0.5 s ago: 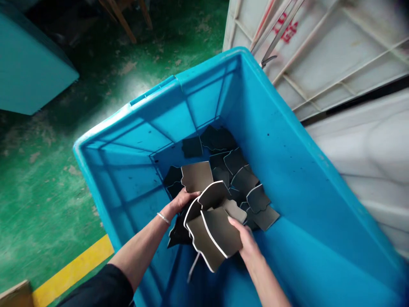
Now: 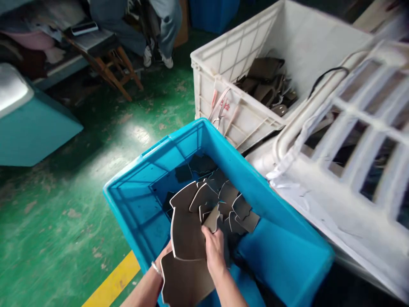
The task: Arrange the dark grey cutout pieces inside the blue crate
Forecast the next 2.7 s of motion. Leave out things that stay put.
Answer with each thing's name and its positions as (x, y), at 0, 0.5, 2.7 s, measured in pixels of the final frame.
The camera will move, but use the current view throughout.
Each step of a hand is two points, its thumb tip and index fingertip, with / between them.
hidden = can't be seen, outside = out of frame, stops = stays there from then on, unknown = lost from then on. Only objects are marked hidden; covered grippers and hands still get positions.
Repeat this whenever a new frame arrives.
bunch of dark grey cutout pieces: (190, 239) (195, 219) (207, 222)

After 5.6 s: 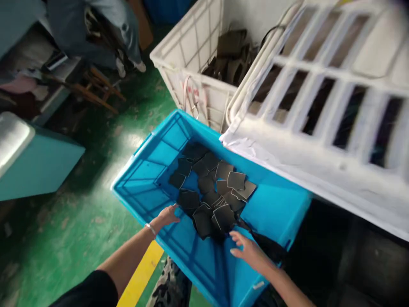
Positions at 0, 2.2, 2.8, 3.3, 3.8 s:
bunch of dark grey cutout pieces: (214, 213) (207, 209) (206, 208) (205, 210) (203, 211)
right hand: (230, 247)/(229, 234) (216, 211)/(219, 208) (213, 216)/(218, 214) stops

